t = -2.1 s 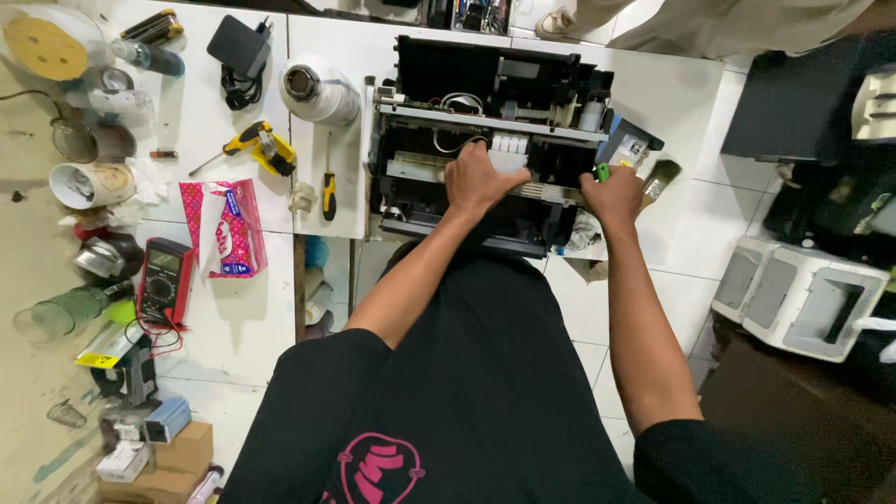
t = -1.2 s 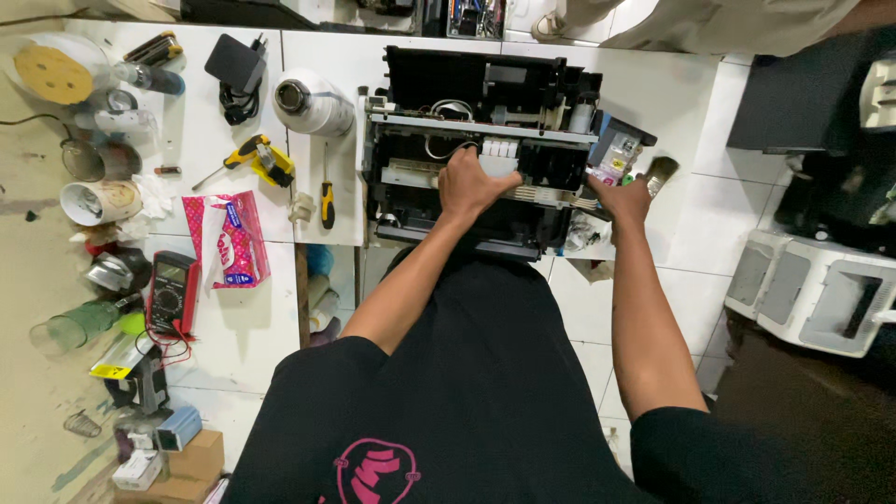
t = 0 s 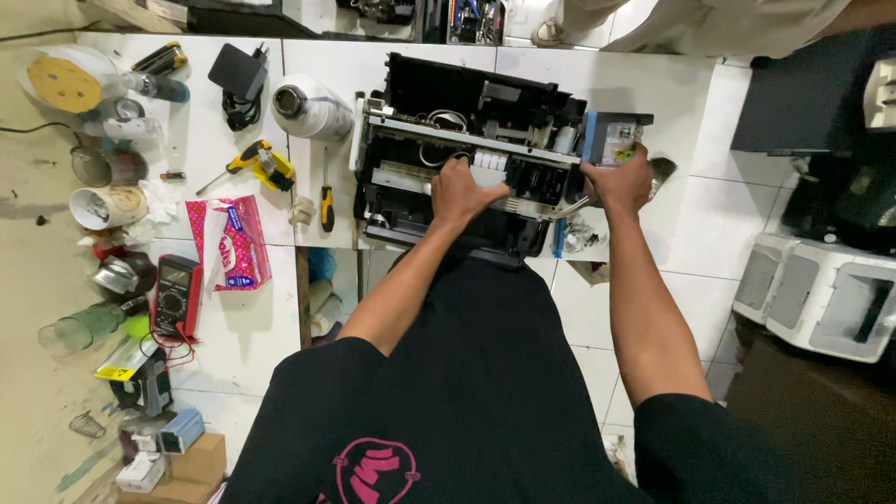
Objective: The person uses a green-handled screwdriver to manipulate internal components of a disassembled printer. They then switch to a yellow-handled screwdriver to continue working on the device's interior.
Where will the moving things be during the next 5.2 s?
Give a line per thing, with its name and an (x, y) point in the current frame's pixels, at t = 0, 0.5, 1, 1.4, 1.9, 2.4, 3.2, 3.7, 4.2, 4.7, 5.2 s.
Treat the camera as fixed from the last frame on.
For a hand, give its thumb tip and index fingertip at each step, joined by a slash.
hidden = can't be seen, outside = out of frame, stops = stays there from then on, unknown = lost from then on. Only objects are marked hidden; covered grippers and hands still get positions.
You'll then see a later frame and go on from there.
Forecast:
green-handled screwdriver: (626, 153) (636, 151) (636, 160) (548, 188) (567, 209) (553, 222) (550, 217) (569, 212) (564, 210) (544, 217) (397, 238)
left hand: (505, 190)/(469, 172) (511, 184)/(471, 164) (513, 179)/(471, 160) (512, 181)/(470, 159) (491, 195)/(473, 164) (433, 187)/(440, 173) (375, 174)/(354, 156) (375, 179)/(370, 167) (374, 178)/(367, 168) (294, 198)/(286, 189) (289, 178)/(267, 176)
right hand: (580, 164)/(633, 145) (589, 165)/(647, 144) (611, 156)/(645, 140) (541, 197)/(548, 182) (555, 207)/(559, 196) (531, 220)/(546, 229) (531, 221)/(544, 224) (543, 214)/(560, 223) (537, 217)/(556, 212) (527, 210)/(535, 208) (379, 240)/(376, 236)

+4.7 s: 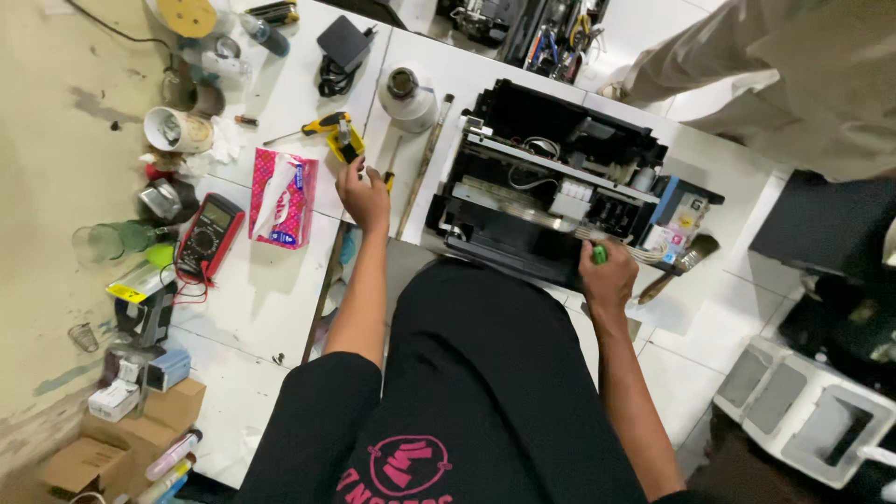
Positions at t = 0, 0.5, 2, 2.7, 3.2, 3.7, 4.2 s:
green-handled screwdriver: (599, 253) (466, 233) (474, 229) (483, 235) (488, 234) (490, 234) (500, 233)
small yellow plastic container: (346, 143) (349, 136) (372, 143) (379, 142) stops
left hand: (368, 169)/(363, 158) (363, 149)/(341, 142) (352, 147)/(346, 148) (370, 146)/(372, 142) (373, 144)/(379, 142) (380, 145)/(379, 146) (381, 149)/(374, 145)
right hand: (585, 243)/(593, 243) (448, 229)/(445, 225) (454, 226)/(449, 221) (462, 231)/(459, 227) (468, 229)/(466, 224) (469, 228)/(467, 224) (479, 227)/(476, 223)

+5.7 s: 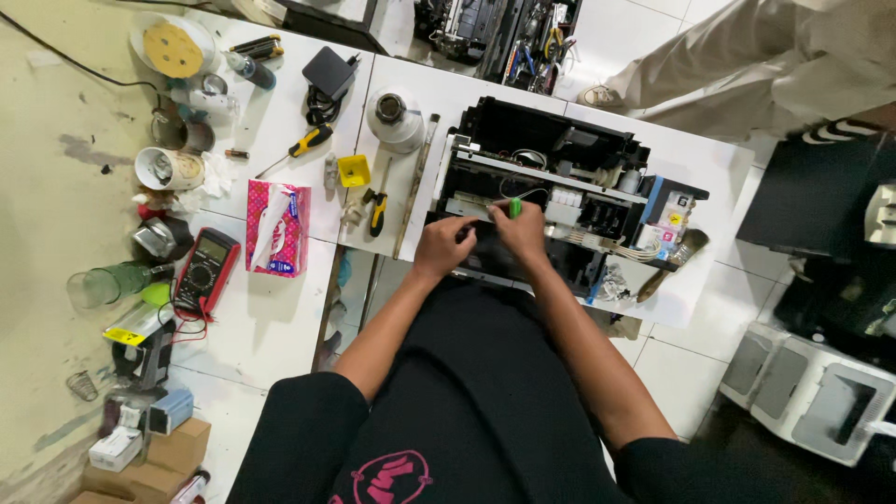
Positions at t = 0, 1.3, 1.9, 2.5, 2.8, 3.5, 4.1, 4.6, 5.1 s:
green-handled screwdriver: (514, 209) (482, 179) (492, 179) (480, 181) (477, 180) (474, 182) (507, 205) (505, 222) (513, 216)
left hand: (476, 228)/(479, 222) (446, 228)/(453, 224) (448, 221)/(454, 216) (450, 223)/(455, 220) (447, 223)/(453, 220) (448, 227)/(454, 222) (487, 198)/(487, 201) (481, 205)/(484, 216) (481, 198)/(482, 211)
right hand: (488, 211)/(490, 205) (475, 192)/(487, 188) (481, 191)/(495, 191) (472, 191)/(481, 190) (476, 194)/(481, 192) (462, 188)/(479, 192) (483, 211)/(485, 204) stops

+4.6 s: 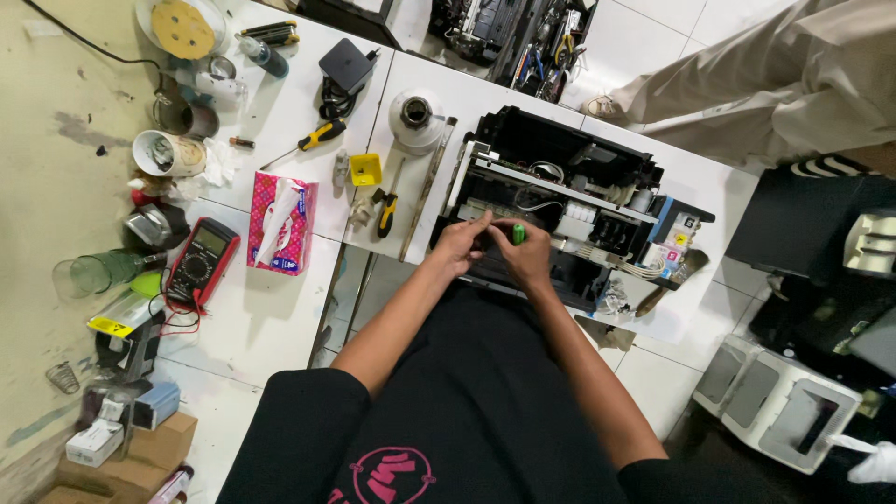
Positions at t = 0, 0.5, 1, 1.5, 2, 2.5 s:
green-handled screwdriver: (518, 234) (526, 228) (526, 226) (507, 189) (500, 185) (495, 182)
left hand: (491, 213)/(492, 224) (493, 207)/(493, 220) (498, 212)/(493, 216) (464, 228)/(467, 220) (459, 235)/(464, 229) (460, 235)/(465, 229)
right hand: (487, 228)/(491, 222) (491, 223)/(496, 220) (496, 219)/(499, 217) (483, 197)/(486, 192) (486, 198)/(499, 197) (485, 197)/(499, 194)

